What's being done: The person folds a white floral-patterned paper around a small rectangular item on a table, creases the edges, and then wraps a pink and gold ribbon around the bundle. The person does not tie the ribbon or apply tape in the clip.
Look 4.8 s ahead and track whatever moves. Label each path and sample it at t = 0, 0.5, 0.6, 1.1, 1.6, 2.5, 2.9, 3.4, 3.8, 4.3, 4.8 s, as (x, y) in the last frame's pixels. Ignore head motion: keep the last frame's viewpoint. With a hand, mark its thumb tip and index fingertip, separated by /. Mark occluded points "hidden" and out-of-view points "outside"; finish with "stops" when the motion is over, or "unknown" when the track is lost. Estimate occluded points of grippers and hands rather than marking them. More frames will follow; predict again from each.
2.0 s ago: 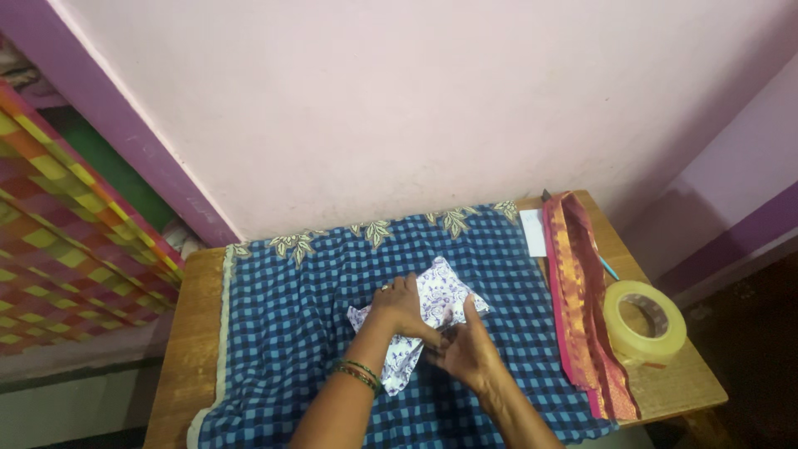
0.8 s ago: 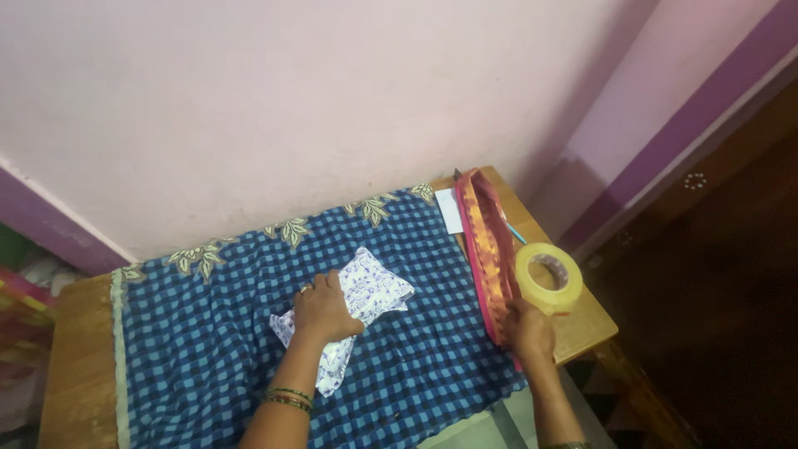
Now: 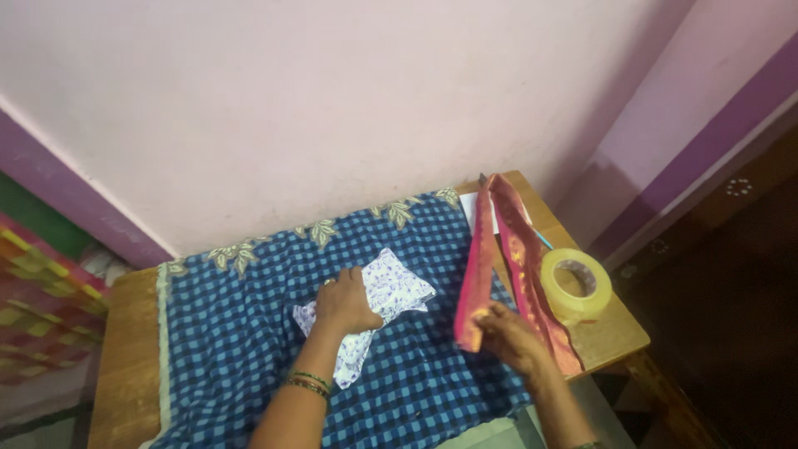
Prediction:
white floral-patterned wrapped bundle: (363, 312) (335, 312) (341, 329) (342, 339) (329, 294) stops
pink and gold ribbon: (505, 237) (467, 244) (460, 242) (458, 240) (449, 236) (459, 236) (460, 238) (460, 238) (463, 237) (445, 224) (410, 205)
left hand: (376, 321)/(355, 274) (349, 319)/(319, 268) (355, 337)/(328, 285) (356, 351)/(332, 302) (347, 303)/(318, 257) (349, 303)/(320, 265) stops
right hand: (480, 319)/(477, 311) (312, 404)/(308, 398) (301, 431)/(297, 413) (417, 285)/(417, 286) (415, 303)/(414, 297) (510, 270)/(514, 264) (564, 305)/(568, 286) (560, 301)/(565, 276) (513, 250)/(517, 238) (464, 228)/(461, 226) (435, 200)/(426, 193)

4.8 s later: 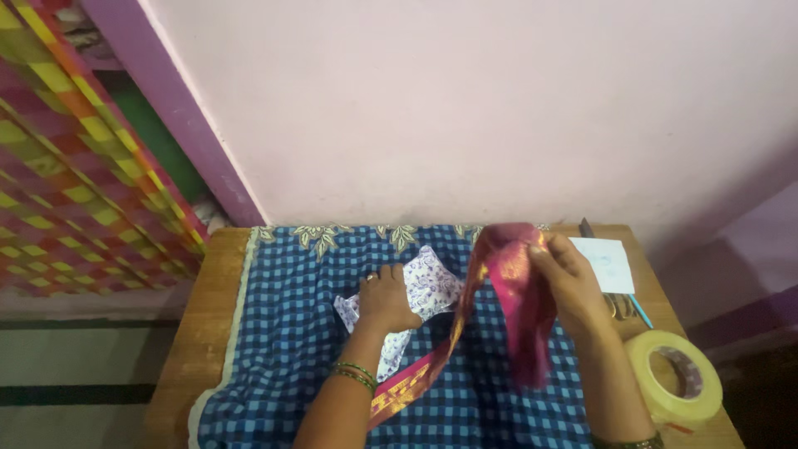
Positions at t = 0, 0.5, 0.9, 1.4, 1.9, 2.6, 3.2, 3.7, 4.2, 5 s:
pink and gold ribbon: (507, 243) (515, 265) (513, 265) (463, 209) (445, 290) (423, 291) (415, 290) (428, 233) (491, 177) (420, 296)
left hand: (413, 321)/(396, 272) (415, 319)/(397, 272) (415, 319)/(396, 272) (416, 319)/(396, 270) (420, 314)/(401, 263) (424, 320)/(401, 249) (422, 316)/(428, 275) (419, 316)/(401, 254) (418, 297)/(401, 243) (431, 288)/(411, 264)
right hand: (538, 246)/(529, 236) (553, 298)/(553, 278) (487, 290)/(486, 299) (492, 196)/(482, 158) (490, 290)/(477, 283) (437, 322)/(451, 289) (432, 280)/(425, 272) (439, 224)/(438, 238) (497, 143)/(498, 124) (403, 279)/(398, 285)

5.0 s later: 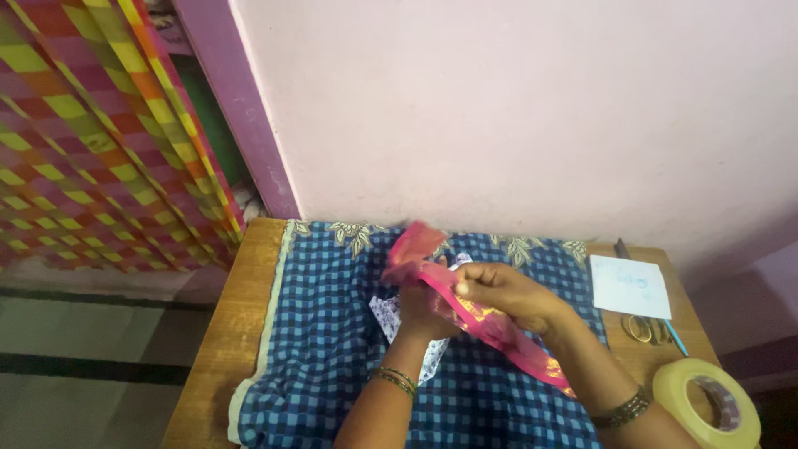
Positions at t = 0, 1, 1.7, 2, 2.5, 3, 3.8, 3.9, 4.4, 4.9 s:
white floral-patterned wrapped bundle: (425, 316) (431, 313) (439, 317) (438, 312) (408, 268) (370, 266) (456, 323) (457, 326) (454, 324) (445, 305)
pink and gold ribbon: (468, 309) (522, 158) (642, 144) (715, 226) (598, 280) (454, 308) (491, 358) (491, 356) (494, 354) (556, 332)
left hand: (474, 301)/(455, 275) (449, 312)/(438, 264) (455, 325)/(442, 267) (455, 328)/(441, 259) (431, 278)/(387, 214) (385, 270)/(332, 208) (475, 337)/(440, 260) (479, 337)/(443, 263) (475, 331)/(437, 262) (464, 314)/(420, 243)
right hand: (455, 290)/(448, 296) (519, 120)/(491, 103) (721, 86)/(700, 72) (795, 121)/(785, 102) (584, 218)/(577, 206) (431, 255)/(427, 234) (496, 337)/(500, 338) (503, 341)/(505, 339) (509, 344)/(508, 341) (584, 301)/(574, 295)

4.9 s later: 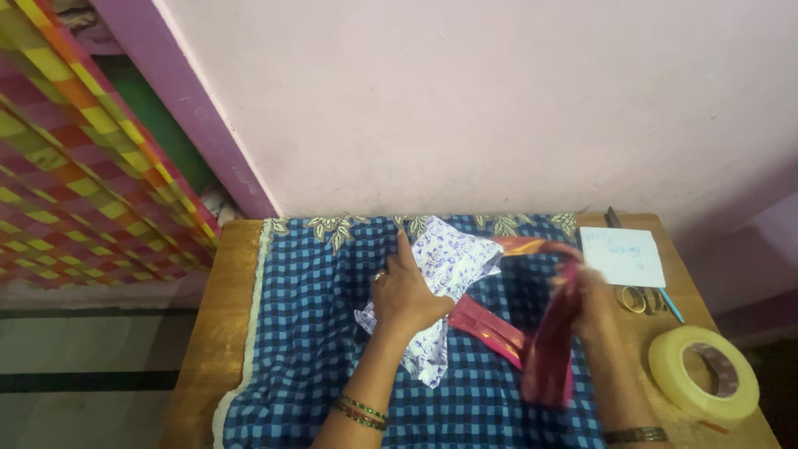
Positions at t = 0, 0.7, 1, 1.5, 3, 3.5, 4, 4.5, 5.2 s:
white floral-patterned wrapped bundle: (429, 294) (431, 313) (429, 313) (395, 286) (437, 310) (436, 313) (437, 310) (440, 311) (447, 313)
pink and gold ribbon: (549, 306) (544, 300) (536, 272) (514, 288) (470, 296) (465, 312) stops
left hand: (449, 301)/(397, 232) (451, 322)/(413, 256) (449, 321)/(411, 258) (421, 294)/(364, 231) (472, 303)/(429, 258) (469, 296)/(426, 258) (470, 302)/(425, 257) (472, 295)/(433, 265) (445, 317)/(435, 277)
right hand: (575, 272)/(564, 266) (584, 275)/(614, 262) (525, 282)/(523, 269) (469, 272)/(467, 254) (476, 285)/(472, 299) (463, 304)/(474, 299) (463, 298)/(458, 301) (456, 294)/(461, 292) (456, 287)/(459, 289)

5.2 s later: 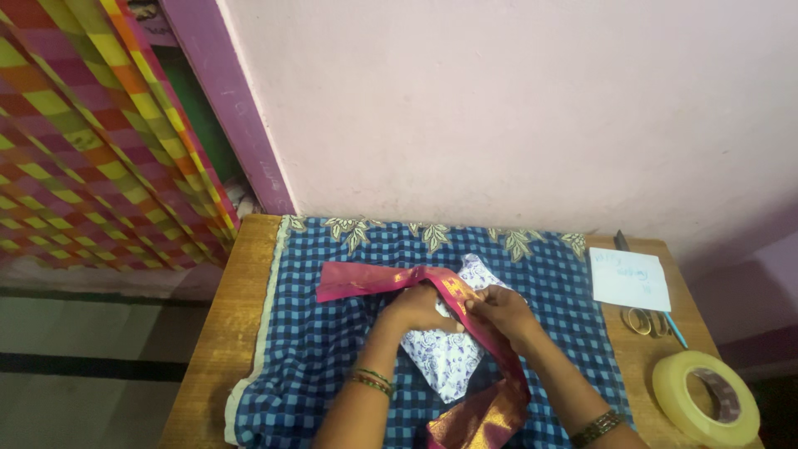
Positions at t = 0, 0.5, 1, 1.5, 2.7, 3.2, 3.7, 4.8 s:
white floral-patterned wrapped bundle: (459, 327) (459, 326) (459, 326) (459, 326) (452, 327) (451, 329) (453, 326) (440, 319)
pink and gold ribbon: (480, 323) (475, 321) (475, 320) (477, 320) (487, 339) (492, 341) (497, 345) (515, 340)
left hand: (458, 331)/(449, 291) (421, 253)/(423, 255) (428, 259)/(427, 259) (426, 275)/(393, 266) (491, 371)/(463, 288) (476, 346)/(452, 278) (469, 341)/(448, 278) (465, 333)/(437, 277)
right hand: (470, 302)/(472, 304) (468, 303)/(474, 307) (470, 305)/(473, 309) (471, 305)/(478, 302) (474, 304)/(480, 301) (470, 308)/(477, 301) (494, 355)/(500, 329) (648, 419)/(641, 382)

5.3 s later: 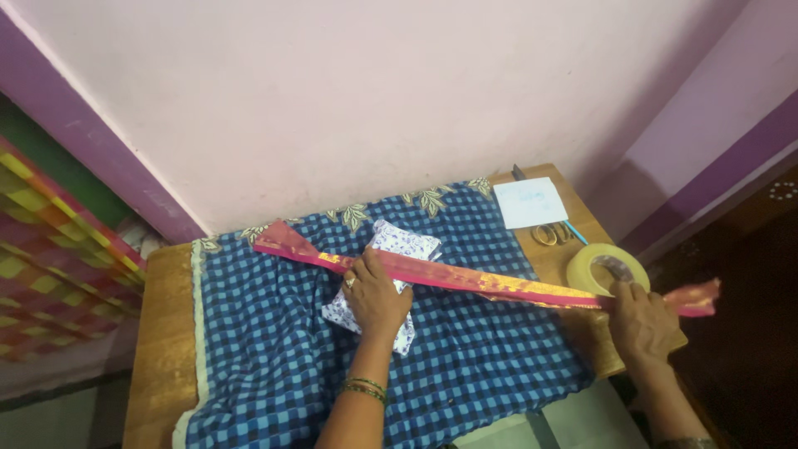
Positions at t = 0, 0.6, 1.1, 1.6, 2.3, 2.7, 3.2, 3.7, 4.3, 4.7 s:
pink and gold ribbon: (480, 283) (477, 290) (480, 294) (471, 289) (484, 292) (482, 295) (462, 308) (450, 314) (442, 305) (438, 305)
right hand: (612, 299)/(620, 286) (538, 301)/(531, 287) (509, 315)/(499, 303) (479, 289)/(483, 280) (619, 329)/(610, 317) (488, 295)/(486, 277) (465, 311)/(465, 314) (448, 315)/(456, 316) (451, 310)/(425, 289) (446, 309)/(418, 290)

